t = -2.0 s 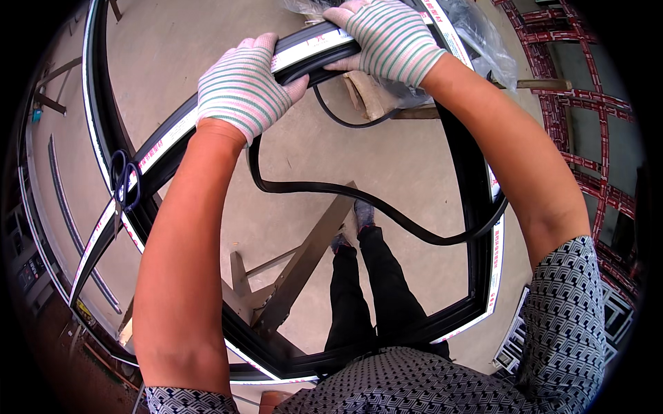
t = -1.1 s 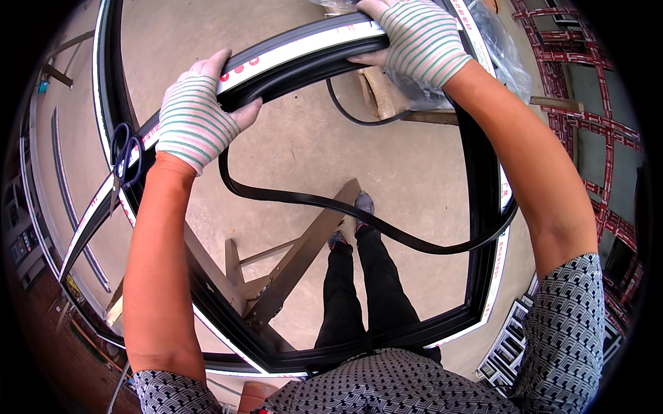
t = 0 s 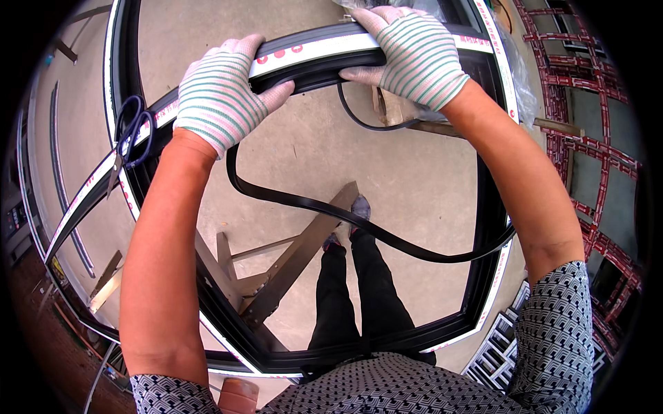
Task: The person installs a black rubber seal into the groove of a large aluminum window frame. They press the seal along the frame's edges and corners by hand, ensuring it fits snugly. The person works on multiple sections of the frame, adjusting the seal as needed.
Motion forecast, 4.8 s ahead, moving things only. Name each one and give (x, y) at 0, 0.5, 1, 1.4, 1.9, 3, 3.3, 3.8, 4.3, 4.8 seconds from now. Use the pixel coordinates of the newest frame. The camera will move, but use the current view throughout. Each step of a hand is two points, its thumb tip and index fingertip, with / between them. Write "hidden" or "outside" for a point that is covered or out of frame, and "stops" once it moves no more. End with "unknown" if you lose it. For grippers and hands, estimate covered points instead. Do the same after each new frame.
black rubber seal strip: (306, 203) (304, 201) (305, 203) (308, 200) (314, 200) (296, 202) (294, 203) (291, 202) (313, 204) (297, 208)
left hand: (278, 84)/(257, 38) (283, 85)/(258, 41) (278, 86)/(256, 41) (277, 86)/(253, 44) (275, 87)/(253, 42) (277, 85)/(261, 39) (276, 83)/(261, 36) (268, 84)/(260, 37) (265, 86)/(261, 38) (275, 128)/(242, 83)
right hand: (356, 69)/(364, 24) (341, 69)/(349, 29) (361, 65)/(354, 19) (364, 64)/(360, 19) (381, 56)/(382, 20) (304, 77)/(305, 30) (303, 73)/(311, 35) (294, 77)/(300, 36) (292, 83)/(298, 41) (298, 77)/(302, 37)

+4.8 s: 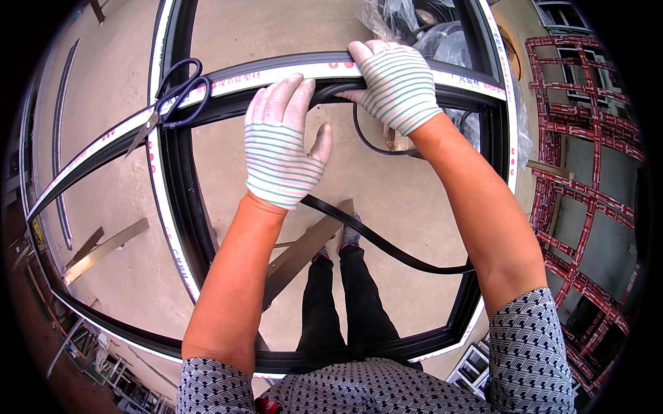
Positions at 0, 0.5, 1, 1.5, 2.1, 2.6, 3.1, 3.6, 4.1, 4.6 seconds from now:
black rubber seal strip: (321, 206) (301, 202) (261, 288) (251, 309) (245, 272) (245, 262) stops
blue-handled scissors: (171, 103) (171, 103) (171, 103) (171, 103) (171, 103) (171, 103) (171, 103) (170, 110) (270, 41) (496, 100)
left hand: (323, 127)/(311, 79) (292, 165)/(279, 157) (239, 208)/(226, 186) (224, 257)/(220, 251) (191, 199)/(179, 192) (193, 198)/(184, 192) (195, 195)/(189, 190) (198, 194)/(191, 190) (189, 196)/(183, 191) (187, 190)/(178, 186)
right hand: (345, 88)/(359, 54) (354, 89)/(358, 43) (355, 88)/(361, 45) (356, 88)/(363, 45) (356, 88)/(363, 44) (358, 89)/(361, 44) (266, 87)/(254, 41) (195, 99)/(192, 84) (294, 65)/(307, 41) (498, 122)/(509, 104)

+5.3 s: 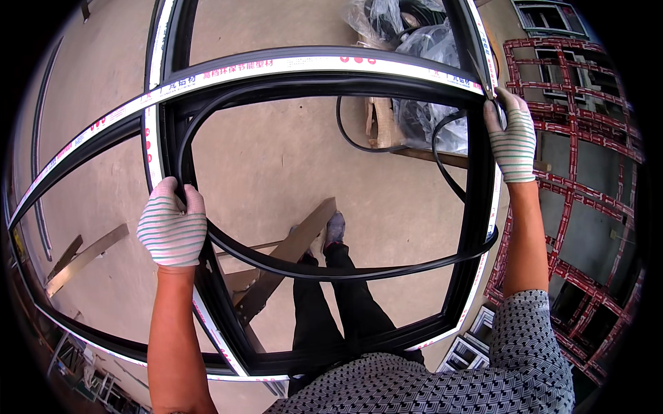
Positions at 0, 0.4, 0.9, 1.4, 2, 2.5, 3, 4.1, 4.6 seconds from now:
black rubber seal strip: (243, 254) (240, 254) (237, 267) (240, 257) (237, 248) stops
blue-handled scissors: (493, 95) (491, 108) stops
left hand: (184, 184)/(175, 179) (184, 185)/(175, 180) (191, 199)/(185, 198) (189, 190)/(181, 185) (186, 180)/(178, 176) stops
right hand: (486, 103)/(498, 85) (328, 85)/(342, 35) (331, 83)/(338, 39) (326, 83)/(341, 39) (295, 84)/(308, 41) (296, 83)/(313, 51) (317, 82)/(331, 47) (350, 82)/(363, 42) (272, 85)/(281, 47)

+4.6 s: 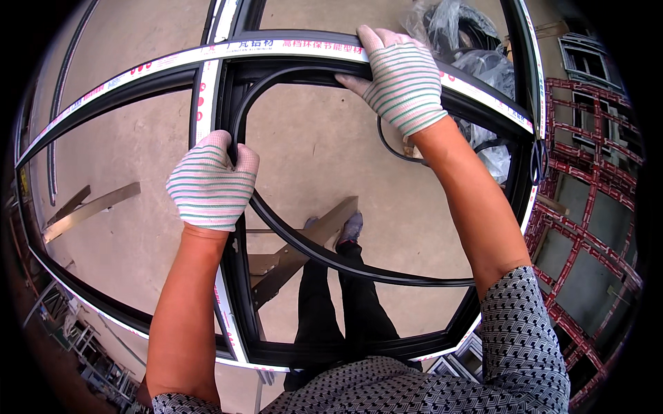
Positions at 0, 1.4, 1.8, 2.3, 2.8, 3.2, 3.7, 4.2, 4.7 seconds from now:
black rubber seal strip: (283, 230) (291, 222) (291, 222) (291, 220) (292, 216) (291, 209) (293, 207) (293, 202) (294, 193)
left hand: (237, 144)/(228, 142) (240, 134)/(229, 134) (239, 133)/(229, 131) (240, 134)/(230, 132) (241, 128)/(230, 129) (242, 121)/(231, 124) (245, 120)/(234, 127) (244, 112)/(232, 119) (245, 107)/(233, 115)
right hand: (345, 74)/(364, 39) (338, 74)/(353, 40) (345, 73)/(359, 38) (350, 72)/(367, 36) (296, 69)/(311, 35) (299, 68)/(310, 33) (279, 70)/(294, 32) (275, 66)/(292, 34) (266, 67)/(284, 37)

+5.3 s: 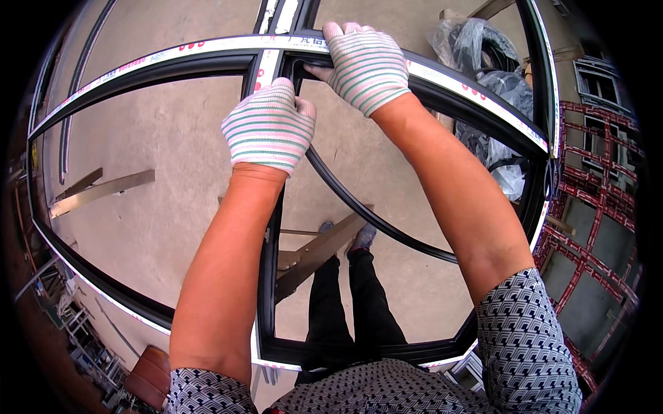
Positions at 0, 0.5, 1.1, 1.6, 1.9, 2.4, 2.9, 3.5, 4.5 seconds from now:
black rubber seal strip: (337, 186) (334, 186) (315, 155) (355, 213) (329, 213) (306, 166) (307, 109) (334, 109) (350, 142)
left hand: (298, 99)/(284, 102) (296, 97)/(283, 103) (297, 100)/(284, 102) (301, 94)/(283, 98) (296, 93)/(278, 98) (295, 96)/(281, 101) (312, 105)/(291, 114) (299, 89)/(326, 95) (286, 88)/(324, 76)
right hand: (313, 65)/(336, 39) (312, 65)/(331, 37) (321, 155)/(338, 127) (385, 259)/(390, 255) (355, 264)/(360, 257) (296, 172)/(310, 172) (316, 138)/(326, 130) (337, 122)/(348, 109) (328, 64)/(324, 34)

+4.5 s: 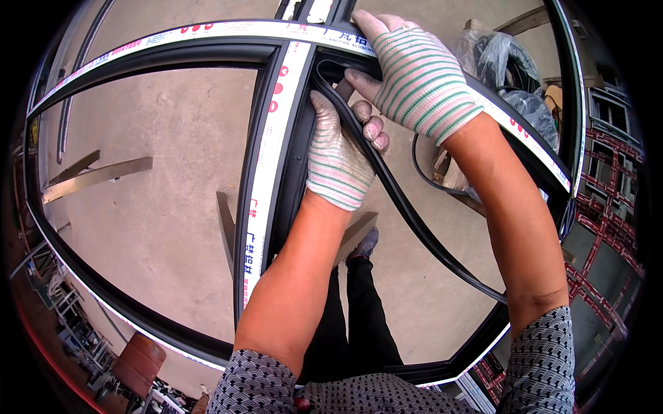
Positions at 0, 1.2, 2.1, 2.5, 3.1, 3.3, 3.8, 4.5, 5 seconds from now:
black rubber seal strip: (378, 166) (368, 155) (367, 158) (370, 166) (372, 168) (369, 167) (336, 175) (344, 264) (339, 259)
left hand: (308, 91)/(354, 82) (325, 88)/(378, 88) (317, 87)/(361, 118) (313, 87)/(362, 111) (310, 85)/(350, 113) (304, 84)/(343, 107) (365, 156)/(346, 151) (303, 194)/(280, 161) (282, 184)/(238, 122)
right hand: (364, 69)/(364, 32) (357, 70)/(362, 26) (350, 72)/(365, 28) (346, 73)/(366, 31) (343, 71)/(368, 35) (341, 72)/(369, 39) (337, 66)/(368, 34) (335, 49)/(356, 40) (346, 42)/(355, 43)

